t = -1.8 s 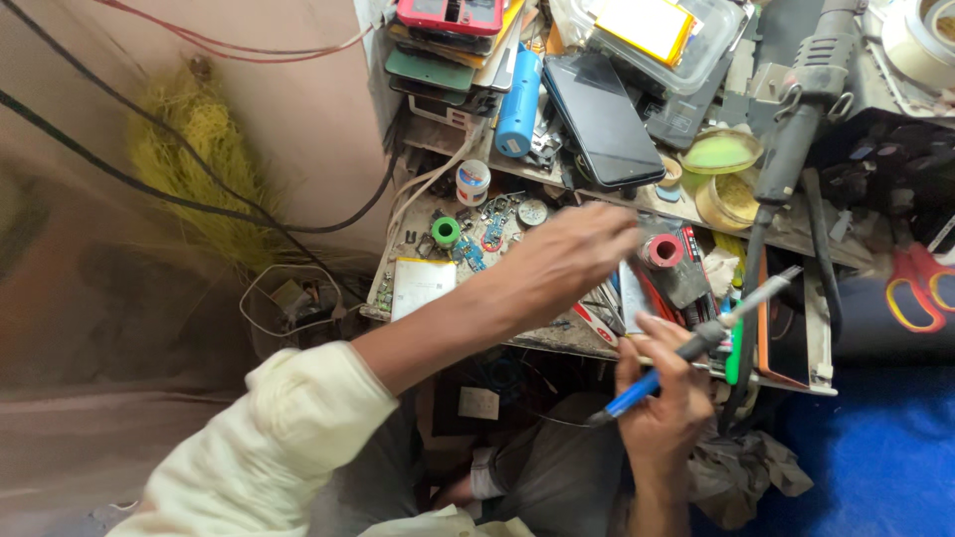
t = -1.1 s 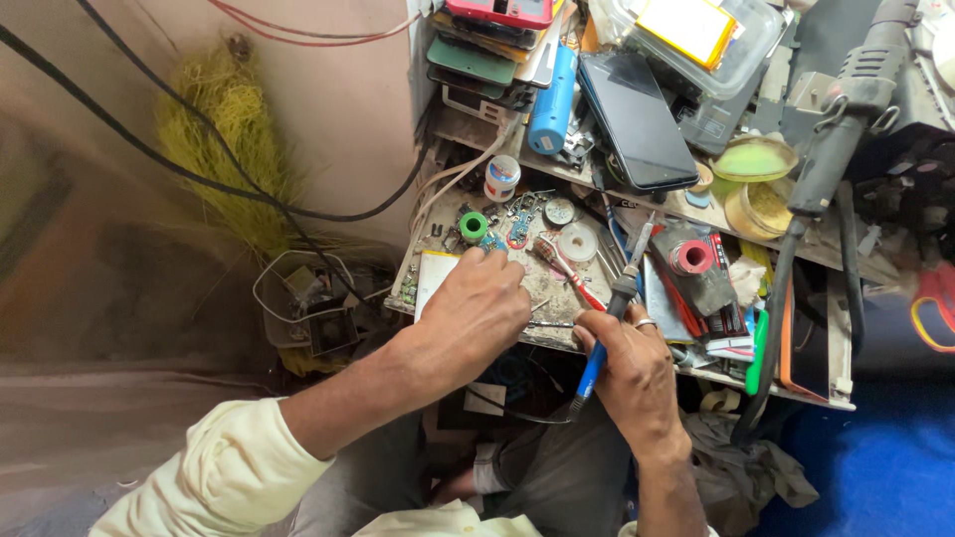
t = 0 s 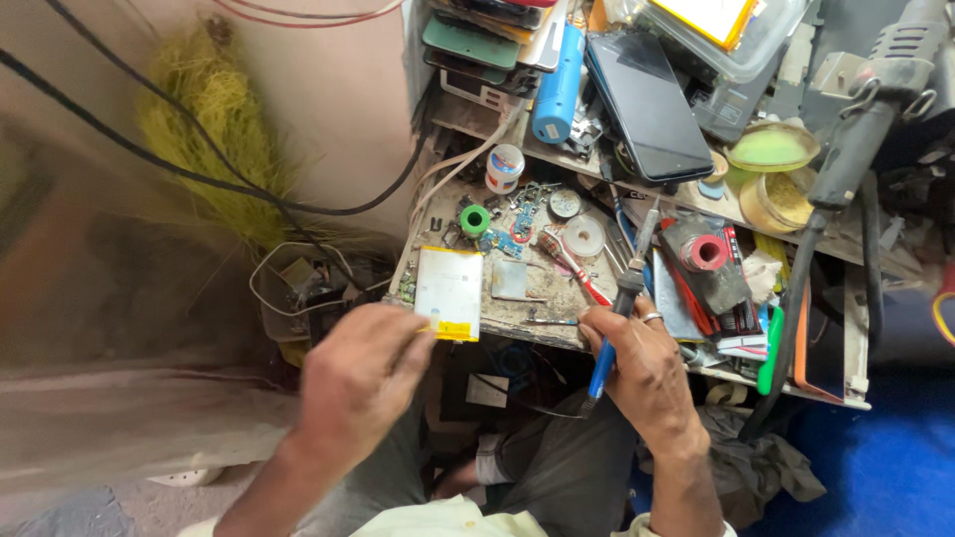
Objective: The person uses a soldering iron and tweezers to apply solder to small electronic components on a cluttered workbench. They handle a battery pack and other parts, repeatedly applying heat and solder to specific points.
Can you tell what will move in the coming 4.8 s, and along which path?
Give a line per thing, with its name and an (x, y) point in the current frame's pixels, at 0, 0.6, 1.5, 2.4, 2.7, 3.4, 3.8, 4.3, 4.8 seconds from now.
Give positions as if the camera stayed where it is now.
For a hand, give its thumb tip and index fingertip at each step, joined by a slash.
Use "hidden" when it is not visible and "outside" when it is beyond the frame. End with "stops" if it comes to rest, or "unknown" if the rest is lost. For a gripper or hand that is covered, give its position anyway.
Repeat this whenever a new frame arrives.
blue-handled soldering iron: (622, 303) (624, 303) (652, 325) (748, 371) (723, 367) outside outside (847, 400) (638, 464)
flat silver battery with yellow edges: (449, 294) (449, 294) (449, 294) (449, 294) (455, 293) (438, 282) (442, 275) (444, 286) (444, 286)
red and yellow scissors: (945, 306) (945, 306) (945, 306) (945, 306) (945, 306) (945, 306) (945, 306) (885, 497) (262, 522)
left hand: (432, 337)/(425, 322) (528, 305)/(532, 296) (419, 408)/(416, 394) (411, 287)/(419, 301) (429, 299)/(435, 310) (406, 300)/(416, 307) (414, 295)/(431, 305) (409, 397)/(374, 358) (336, 524)/(356, 487)
right hand: (585, 331)/(595, 313) (586, 332)/(597, 316) (606, 340)/(614, 326) (680, 353)/(699, 362) (664, 355)/(681, 356) outside outside (858, 511)/(898, 518) (533, 495)/(578, 480)

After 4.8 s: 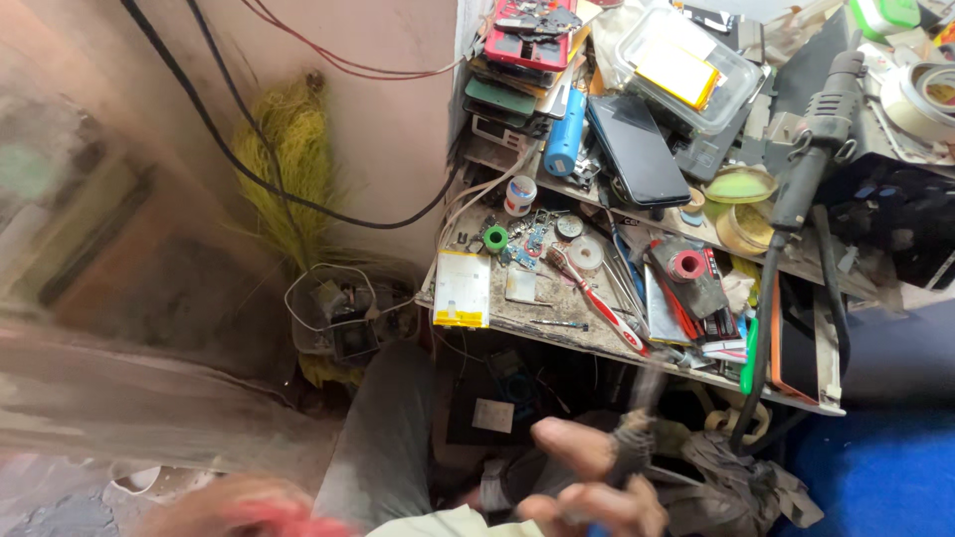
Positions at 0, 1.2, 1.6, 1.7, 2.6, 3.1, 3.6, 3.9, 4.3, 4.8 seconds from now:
blue-handled soldering iron: (630, 455) (760, 449) (760, 445) (758, 444) (721, 441) (623, 403) (650, 347) (620, 359) stops
flat silver battery with yellow edges: (461, 289) (461, 289) (461, 289) (461, 289) (459, 294) (524, 332) (558, 307) (562, 282) stops
right hand: (535, 487)/(576, 468) (673, 444)/(715, 441) (674, 442)/(714, 439) (670, 444)/(709, 437) (668, 475)/(689, 440) (572, 411)/(602, 394) (596, 359)/(625, 352) (558, 375)/(601, 363) stops

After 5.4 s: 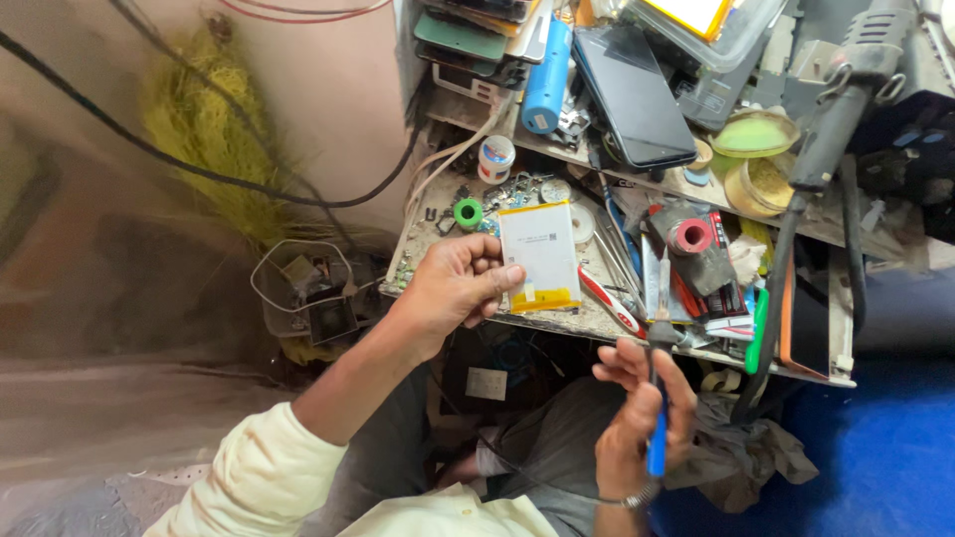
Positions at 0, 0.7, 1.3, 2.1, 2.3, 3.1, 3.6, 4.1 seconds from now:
blue-handled soldering iron: (658, 365) (626, 320) (620, 319) (612, 370) (600, 374) (654, 338) (579, 295) (610, 276)
flat silver battery with yellow edges: (539, 257) (553, 270) (552, 270) (526, 382) (518, 381) (450, 337) (467, 318) (467, 322)
left hand: (520, 271)/(520, 266) (528, 288)/(532, 278) (527, 289)/(530, 277) (482, 388)/(488, 361) (496, 375)/(502, 342) (441, 313)/(461, 303) (461, 298)/(477, 286) (462, 305)/(477, 293)
right hand: (647, 388)/(668, 354) (584, 341)/(631, 321) (581, 341)/(628, 319) (549, 396)/(605, 372) (545, 398)/(593, 379) (635, 360)/(669, 305) (568, 301)/(585, 271) (609, 263)/(613, 254)

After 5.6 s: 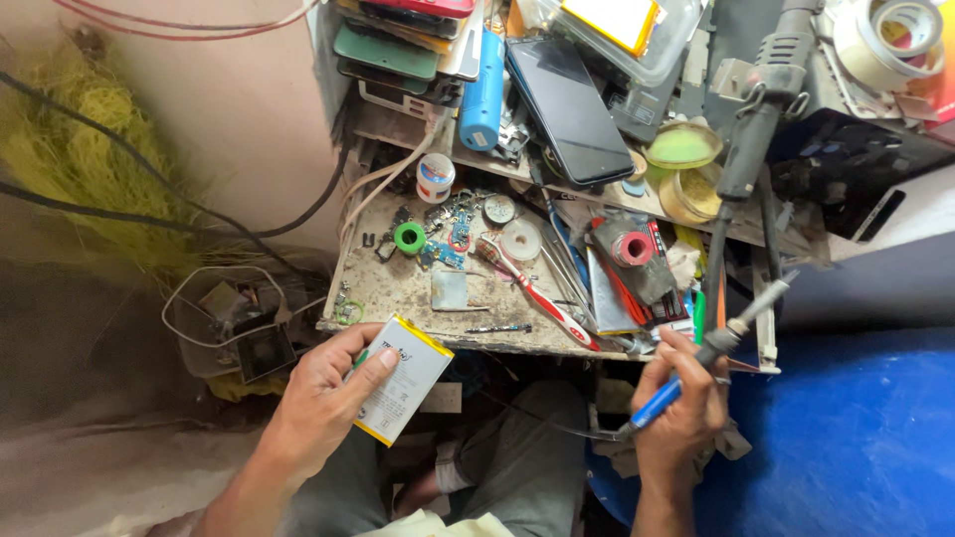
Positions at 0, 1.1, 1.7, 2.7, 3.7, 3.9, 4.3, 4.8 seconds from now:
blue-handled soldering iron: (704, 355) (683, 299) (737, 327) (819, 360) (633, 250) (636, 251) (691, 269) (695, 371)
flat silver battery with yellow edges: (397, 379) (432, 397) (455, 400) (439, 373) (480, 284) (479, 284) (480, 284) (453, 349)
orange utility knife: (628, 298) hidden (665, 315) (675, 320) (546, 232) (545, 232) (574, 235) (581, 336)
left hand: (392, 356)/(409, 341) (430, 374)/(445, 359) (455, 376)/(465, 360) (437, 350)/(450, 334) (488, 262)/(490, 235) (485, 261)/(488, 223) (487, 263)/(492, 228) (464, 324)/(488, 290)
right hand: (663, 342)/(674, 347) (639, 318)/(663, 294) (684, 327)/(716, 315) (727, 337)/(773, 353) (574, 245)/(596, 240) (577, 244)/(600, 243) (629, 256)/(660, 262) (632, 375)/(680, 374)

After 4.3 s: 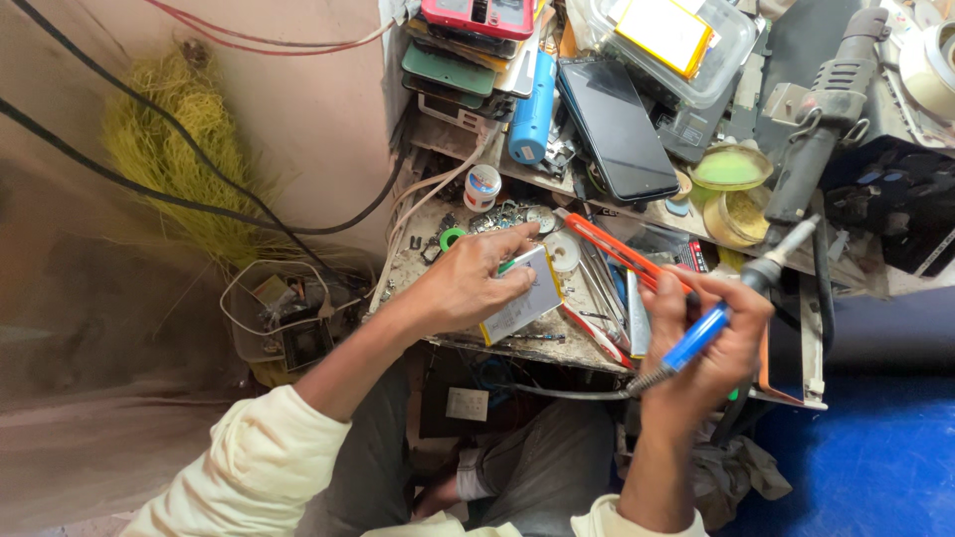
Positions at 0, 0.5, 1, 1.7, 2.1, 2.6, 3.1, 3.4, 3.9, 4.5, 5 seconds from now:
blue-handled soldering iron: (739, 295) (737, 401) (720, 407) (725, 351) (679, 283) (717, 293) (742, 404) (732, 408) (728, 411) (760, 364) (656, 369)
flat silver battery with yellow edges: (519, 295) (490, 356) (486, 356) (494, 334) (517, 290) (520, 290) (491, 322) (488, 321) (489, 321) (421, 350) (422, 357)
orange utility knife: (619, 252) (619, 353) (601, 362) (625, 290) (595, 250) (617, 256) (629, 351) (620, 358) (616, 363) (702, 295) (690, 293)
left hand: (528, 275)/(535, 241) (503, 332)/(527, 301) (497, 331)/(519, 302) (505, 312)/(528, 285) (526, 270)/(533, 256) (528, 267)/(535, 245) (501, 299)/(517, 293) (499, 299)/(514, 295) (498, 298)/(517, 293) (425, 324)/(446, 309) (425, 332)/(447, 306)
right hand: (673, 277)/(706, 286) (669, 399)/(721, 402) (650, 405)/(704, 400) (659, 330)/(703, 336) (621, 273)/(648, 273) (656, 280)/(694, 282) (675, 394)/(729, 399) (662, 401)/(722, 401) (659, 406)/(716, 406) (704, 339)/(732, 348) (641, 363)/(664, 327)

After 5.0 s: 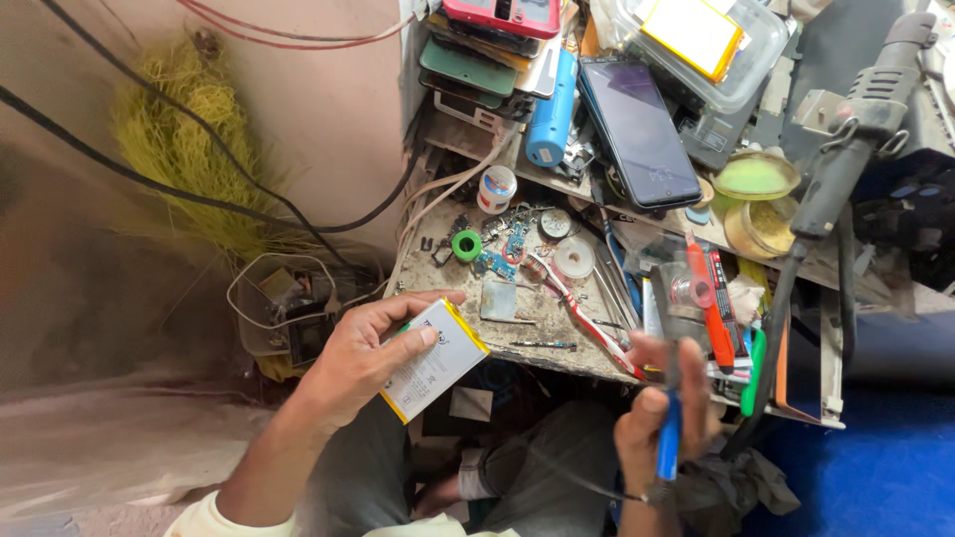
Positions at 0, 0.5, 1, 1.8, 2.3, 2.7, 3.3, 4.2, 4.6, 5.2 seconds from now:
blue-handled soldering iron: (671, 380) (618, 296) (601, 292) (634, 320) (578, 385) (568, 383) (569, 386) (570, 385) (619, 360) (606, 304)
flat silver battery with yellow edges: (431, 359) (441, 361) (440, 366) (445, 364) (455, 366) stops
left hand: (434, 334)/(457, 308) (441, 337)/(461, 314) (441, 341)/(460, 328) (448, 338)/(467, 316) (458, 338)/(472, 320) stops
right hand: (656, 373)/(681, 338) (606, 280)/(613, 266) (590, 277)/(593, 261) (626, 307)/(629, 291) (566, 378)/(568, 359) (557, 378)/(559, 357) (555, 379)/(559, 357) (560, 380)/(563, 358) (607, 346)/(616, 326) (596, 288)/(610, 267)

